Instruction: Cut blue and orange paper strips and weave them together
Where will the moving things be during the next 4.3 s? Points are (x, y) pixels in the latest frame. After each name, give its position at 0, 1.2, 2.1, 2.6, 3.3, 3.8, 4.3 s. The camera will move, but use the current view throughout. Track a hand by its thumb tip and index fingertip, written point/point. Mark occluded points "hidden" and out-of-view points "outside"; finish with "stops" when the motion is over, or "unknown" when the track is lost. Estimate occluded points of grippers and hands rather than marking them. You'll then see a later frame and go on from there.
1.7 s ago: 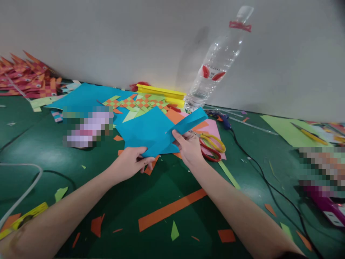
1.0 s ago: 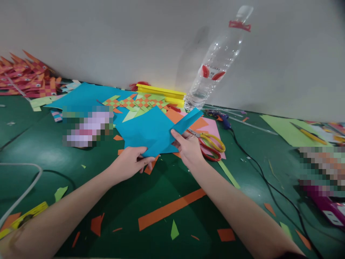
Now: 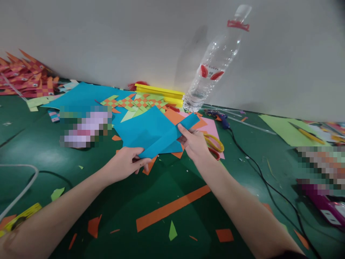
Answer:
blue paper strip: (168, 137) (170, 118) (169, 141) (160, 130) (147, 157) stops
red and yellow scissors: (209, 142) (209, 142) (209, 142) (209, 142) (209, 142) (204, 141) (202, 148)
left hand: (152, 160)/(136, 162) (150, 152)/(144, 159) (153, 161)/(145, 167) (136, 136)/(129, 149) (153, 162)/(155, 157) (152, 157)/(156, 149) (151, 160)/(156, 155)
right hand: (178, 124)/(179, 127) (177, 129)/(175, 138) (190, 120)/(195, 132) (192, 119)/(196, 133) (218, 126)/(214, 131) (206, 145)/(209, 140) (199, 157)/(201, 141)

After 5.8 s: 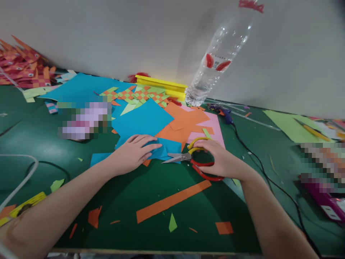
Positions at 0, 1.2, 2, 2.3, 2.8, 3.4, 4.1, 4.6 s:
red and yellow scissors: (193, 158) (190, 157) (185, 158) (185, 158) (180, 160) (177, 161) (184, 158) (186, 156)
left hand: (150, 152)/(160, 147) (151, 153)/(161, 148) (143, 150)/(160, 151) (142, 150)/(160, 151) (142, 150)/(160, 151) (143, 149)/(160, 150) (140, 146)/(155, 147) (147, 142)/(158, 140)
right hand: (200, 166)/(191, 150) (197, 165)/(189, 151) (192, 166)/(185, 151) (191, 167)/(183, 152) (184, 168)/(179, 154) (180, 171)/(175, 155) (189, 168)/(183, 153) (194, 165)/(187, 150)

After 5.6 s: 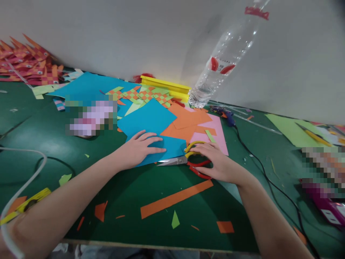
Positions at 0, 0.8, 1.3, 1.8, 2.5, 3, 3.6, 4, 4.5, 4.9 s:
red and yellow scissors: (189, 160) (181, 161) (182, 161) (189, 159) (198, 161) (196, 162) (196, 161) (195, 161) (181, 159) (179, 160)
left hand: (149, 150)/(164, 152) (150, 149)/(165, 149) (154, 147)/(159, 151) (156, 152)/(166, 151) (152, 147)/(162, 145) unknown
right hand: (194, 169)/(187, 154) (186, 169)/(181, 155) (187, 170)/(182, 156) (194, 168)/(188, 154) (202, 171)/(198, 156) (200, 171)/(196, 158) (200, 171)/(196, 159) (199, 171)/(195, 158) (185, 170)/(181, 154) (184, 170)/(179, 155)

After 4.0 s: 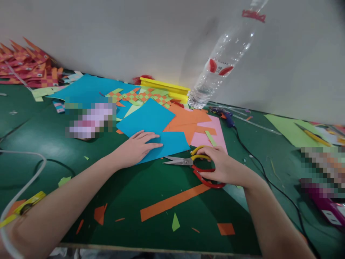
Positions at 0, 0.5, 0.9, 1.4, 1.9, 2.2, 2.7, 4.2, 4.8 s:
red and yellow scissors: (195, 163) (181, 160) (178, 161) (174, 163) (170, 165) (168, 165) (167, 166) (164, 175) (194, 141)
left hand: (150, 148)/(161, 146) (148, 148)/(162, 148) (149, 149)/(162, 148) (149, 148)/(163, 147) (151, 147)/(162, 146) (152, 147)/(162, 146) (151, 147)/(162, 146) (152, 147)/(161, 146) (149, 142)/(155, 138)
right hand: (199, 172)/(195, 159) (185, 171)/(181, 155) (184, 172)/(179, 156) (180, 174)/(174, 158) (176, 176)/(170, 160) (174, 175)/(170, 161) (173, 177)/(168, 161) (171, 183)/(164, 168) (195, 150)/(197, 137)

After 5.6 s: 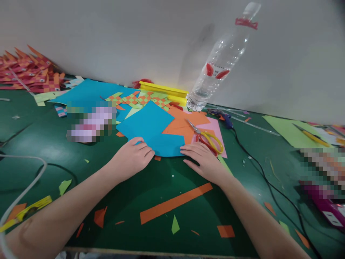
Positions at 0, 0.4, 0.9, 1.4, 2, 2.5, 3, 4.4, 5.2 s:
blue paper strip: (160, 149) (159, 151) (154, 144) (156, 144) (155, 143) (154, 142) (153, 144) (154, 144) (154, 148)
notched blue paper sheet: (148, 126) (147, 126) (148, 126) (148, 126) (148, 126) (148, 126) (148, 126) (139, 128) (139, 131)
left hand: (150, 152)/(152, 154) (152, 152)/(153, 154) (143, 140)/(146, 132) (148, 147)/(152, 137) (148, 146)/(151, 134) (147, 146)/(146, 144) (148, 147)/(147, 148) (144, 146)/(153, 137) (153, 151)/(150, 148)
right hand: (185, 161)/(178, 154) (187, 156)/(179, 156) (172, 141)/(169, 137) (169, 143)/(166, 134) (167, 148)/(164, 148) (167, 148)/(165, 147) (166, 148)/(166, 147) (165, 148)/(167, 148) (161, 152)/(161, 149)

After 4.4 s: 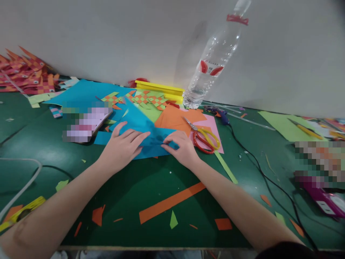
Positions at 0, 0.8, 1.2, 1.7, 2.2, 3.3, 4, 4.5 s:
blue paper strip: (150, 142) (151, 146) (150, 147) (150, 148) (152, 148) (164, 132) (188, 138) (189, 138)
left hand: (141, 144)/(149, 135) (150, 148)/(147, 146) (150, 148)/(146, 150) (149, 147)/(146, 150) (151, 150)/(147, 151) (145, 140)/(141, 143) (155, 150)/(153, 149) (156, 149)/(150, 159)
right hand: (162, 145)/(164, 145) (158, 150)/(158, 147) (159, 148)/(159, 150) (158, 152)/(160, 149) (158, 151)/(157, 151) (188, 123)/(190, 132) (159, 143)/(164, 152) (159, 143)/(166, 154)

